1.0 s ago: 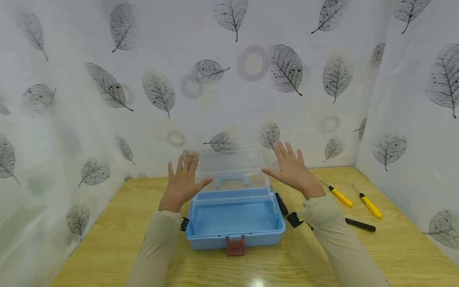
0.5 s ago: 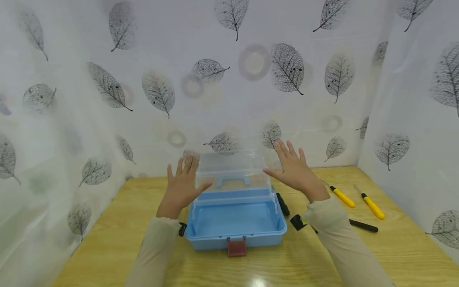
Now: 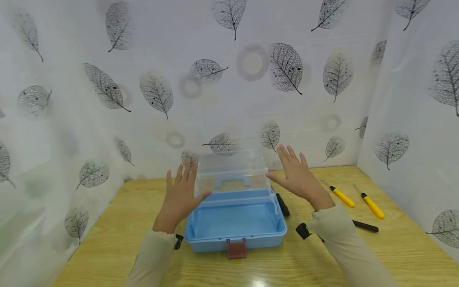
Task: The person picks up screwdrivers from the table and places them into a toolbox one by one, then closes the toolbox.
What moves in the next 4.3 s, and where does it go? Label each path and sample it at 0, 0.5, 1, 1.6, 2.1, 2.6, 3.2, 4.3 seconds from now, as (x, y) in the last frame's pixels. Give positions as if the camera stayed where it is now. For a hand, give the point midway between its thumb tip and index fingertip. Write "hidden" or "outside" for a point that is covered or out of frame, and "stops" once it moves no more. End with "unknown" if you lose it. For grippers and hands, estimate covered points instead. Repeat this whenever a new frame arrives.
left hand: (203, 176) (203, 189) (197, 204) (197, 216) (197, 220) stops
right hand: (272, 160) (274, 168) (278, 174) (292, 177) (298, 176) (309, 177) (322, 182) (323, 185)

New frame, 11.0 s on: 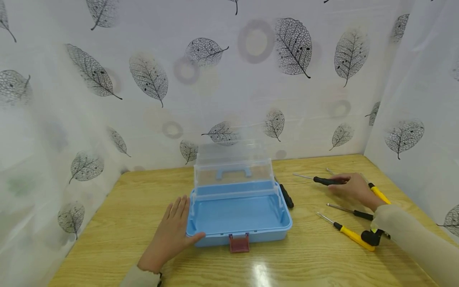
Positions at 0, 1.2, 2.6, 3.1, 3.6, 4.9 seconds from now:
black-handled screwdriver: (321, 180) (318, 163) (284, 169) (269, 172) (259, 173) (250, 181)
right hand: (328, 184) (328, 165) (293, 171) (279, 174) (268, 176) (258, 182)

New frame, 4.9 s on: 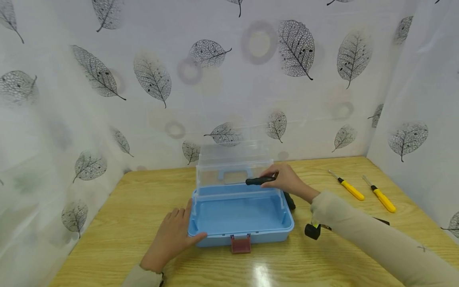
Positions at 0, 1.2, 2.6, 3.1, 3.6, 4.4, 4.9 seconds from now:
right hand: (260, 183) (260, 185) (270, 176) (289, 166) (312, 162) (349, 164) (348, 176)

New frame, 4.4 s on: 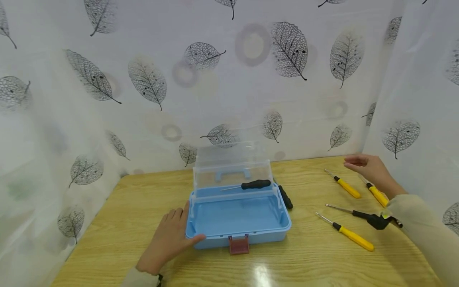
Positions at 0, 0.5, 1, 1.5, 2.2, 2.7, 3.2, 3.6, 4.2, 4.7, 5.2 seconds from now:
right hand: (344, 162) (343, 174) (344, 179) (346, 186) stops

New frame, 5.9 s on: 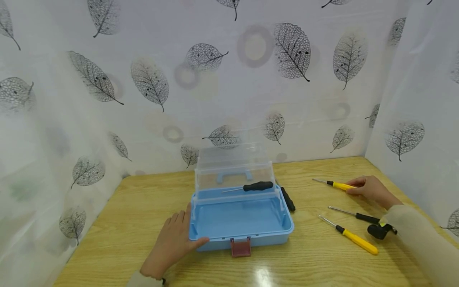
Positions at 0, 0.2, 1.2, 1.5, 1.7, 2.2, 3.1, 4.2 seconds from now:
yellow-handled screwdriver: (338, 186) (338, 184) (336, 172) (334, 168) (330, 166) (316, 165) (289, 168) (258, 171)
right hand: (346, 189) (346, 187) (346, 175) (344, 171) (341, 169) (327, 168) (299, 170) (269, 172)

